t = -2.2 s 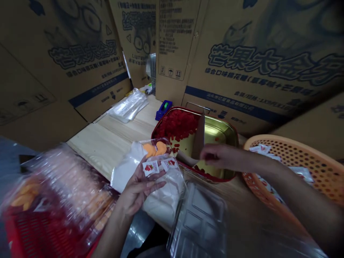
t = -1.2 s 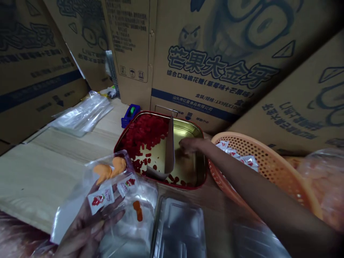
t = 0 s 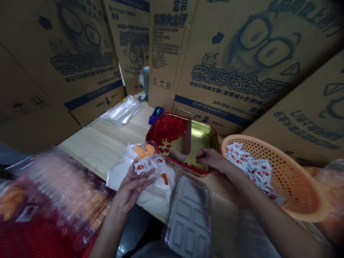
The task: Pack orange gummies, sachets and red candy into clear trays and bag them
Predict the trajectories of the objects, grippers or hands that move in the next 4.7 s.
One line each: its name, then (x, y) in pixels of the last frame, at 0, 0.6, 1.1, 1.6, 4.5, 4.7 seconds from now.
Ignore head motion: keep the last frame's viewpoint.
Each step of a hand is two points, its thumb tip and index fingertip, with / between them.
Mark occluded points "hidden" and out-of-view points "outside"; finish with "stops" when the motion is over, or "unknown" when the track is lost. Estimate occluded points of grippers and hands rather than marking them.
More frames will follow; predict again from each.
clear tray with orange gummies and sachets: (151, 169) (152, 172) (150, 172) (148, 172) (151, 162) (153, 163)
long red candy: (165, 179) (164, 180) (163, 181) (162, 179) (164, 168) (163, 169)
small round red candy: (199, 157) (149, 195) (144, 195) (144, 193) (147, 181) (146, 183)
small round red candy: hidden (159, 190) (154, 189) (153, 188) (156, 176) (152, 185)
small red candy: hidden hidden hidden hidden (175, 164) (168, 167)
left hand: (146, 178)/(139, 157) (145, 179)/(142, 161) (142, 179)/(137, 159) (141, 178)/(136, 159) (144, 165)/(137, 150) (146, 167)/(140, 153)
right hand: (198, 161)/(198, 159) (156, 182)/(154, 185) (195, 165)/(192, 162) (199, 161)/(196, 163) (176, 163)/(175, 166) unknown

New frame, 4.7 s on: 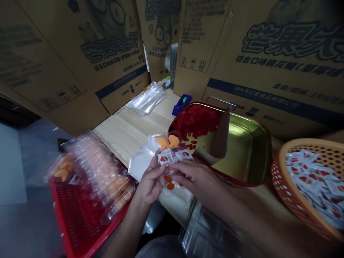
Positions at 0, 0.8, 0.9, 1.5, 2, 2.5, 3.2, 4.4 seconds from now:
clear tray with orange gummies and sachets: (174, 162) (162, 165) (163, 165) (168, 189) (162, 196) (164, 201) (184, 234) outside
clear plastic tray lid: (209, 235) (209, 235) (209, 235) (208, 239) (209, 230) outside (185, 234) outside
clear plastic bag: (150, 163) (150, 163) (150, 163) (150, 163) (150, 163) (150, 163) (150, 163) (170, 177)
long red candy: (185, 171) (179, 178) (179, 179) (186, 209) (179, 216) (180, 223) outside outside
small round red candy: (164, 182) (156, 190) (157, 191) (158, 218) (152, 227) (151, 231) outside outside
small round red candy: (170, 186) (167, 186) (168, 187) (171, 216) (164, 223) (165, 229) outside outside
small red candy: (192, 172) (157, 180) (158, 181) (159, 206) (152, 215) (153, 219) outside (224, 256)
dark red oblong candy: hidden hidden (191, 134) (170, 206) (164, 214) (165, 218) outside outside
left hand: (165, 166)/(159, 148) (151, 170)/(146, 151) (152, 170)/(147, 151) (154, 193)/(154, 168) (148, 202)/(146, 174) (148, 202)/(149, 176) (169, 240)/(170, 196) (176, 172)/(172, 170)

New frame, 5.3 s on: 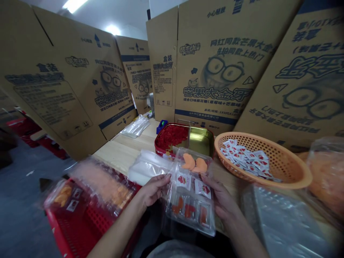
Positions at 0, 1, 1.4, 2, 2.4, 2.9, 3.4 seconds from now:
clear tray with orange gummies and sachets: (192, 190) (208, 142) (211, 142) (209, 149) (209, 154) (205, 157) (195, 166)
clear plastic tray lid: (192, 190) (208, 142) (211, 142) (209, 149) (209, 154) (205, 157) (195, 166)
clear plastic bag: (168, 197) (176, 193) (177, 195) (177, 201) (188, 200) (189, 204) (190, 200)
long red candy: (204, 215) (199, 161) (200, 165) (202, 172) (204, 177) (199, 182) (197, 192)
small round red candy: (176, 209) (182, 142) hidden hidden hidden hidden hidden
small red candy: (180, 203) (188, 141) hidden hidden hidden hidden hidden
dark red oblong candy: (191, 209) (191, 151) hidden hidden hidden (190, 172) (186, 184)
left hand: (170, 177)/(171, 178) (175, 182)/(169, 177) (178, 186)/(172, 181) (175, 183)/(169, 180) (172, 181)/(168, 180) (172, 180)/(170, 180) (175, 179)/(172, 176)
right hand: (200, 177)/(199, 171) (223, 140)/(222, 137) (225, 141)/(227, 140) (221, 151)/(224, 145) (223, 156)/(224, 154) (216, 160)/(220, 157) (206, 165)/(209, 158)

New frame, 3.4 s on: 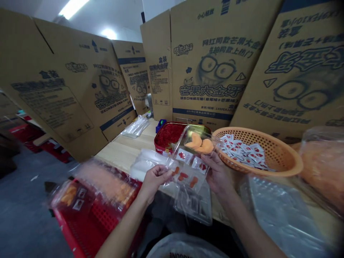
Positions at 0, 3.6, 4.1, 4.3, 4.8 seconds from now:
left hand: (173, 172)/(170, 170) (189, 153)/(194, 150) (194, 149)/(196, 152) (200, 150)/(199, 152) (245, 192)/(258, 198)

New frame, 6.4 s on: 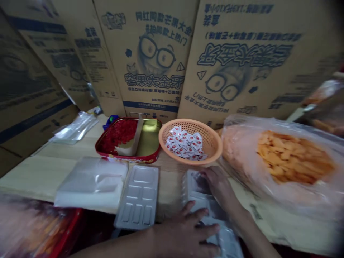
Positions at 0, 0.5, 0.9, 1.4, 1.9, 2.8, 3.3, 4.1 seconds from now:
clear compartment tray: (207, 210) (214, 208) (212, 207) (183, 192) (210, 197) (181, 192) (173, 188) (141, 199)
orange mango-shaped gummy: hidden hidden hidden hidden (202, 161) (187, 165) (176, 162) (137, 174)
orange mango-shaped gummy: hidden hidden hidden hidden hidden hidden (254, 142) (150, 165)
left hand: outside/(220, 248) outside/(234, 245) (199, 198)/(192, 177) (191, 189)/(186, 166) (207, 193)/(201, 166) (187, 191)/(188, 173) (178, 191)/(178, 171) (142, 201)/(139, 179)
right hand: (205, 173)/(200, 172) (216, 170)/(208, 164) (235, 153)/(228, 146) (280, 165)/(278, 168) (205, 159)/(205, 157) unknown

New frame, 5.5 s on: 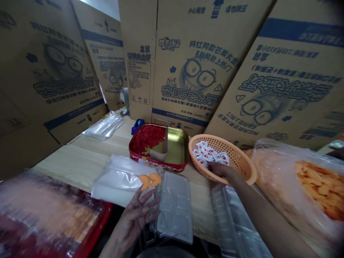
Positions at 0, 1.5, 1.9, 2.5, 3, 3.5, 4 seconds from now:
clear compartment tray: (146, 202) (148, 202) (144, 201) (146, 198) (140, 187) (140, 181) (140, 182)
orange mango-shaped gummy: (145, 181) (142, 182) (138, 182) (137, 179) (131, 171) (132, 167) (131, 168)
orange mango-shaped gummy: (155, 179) (152, 179) (148, 179) (146, 175) (141, 167) stops
white sachet with red print: hidden (143, 201) (139, 200) (137, 197) (132, 189) (132, 183) (131, 184)
white sachet with red print: hidden hidden (209, 156) (149, 191) (146, 182) (146, 177) (146, 178)
left hand: (147, 207)/(145, 187) (141, 220)/(142, 188) (139, 216)/(138, 189) (137, 213)/(138, 183) (131, 198)/(131, 177) (133, 188)/(131, 172) (134, 189)/(130, 172)

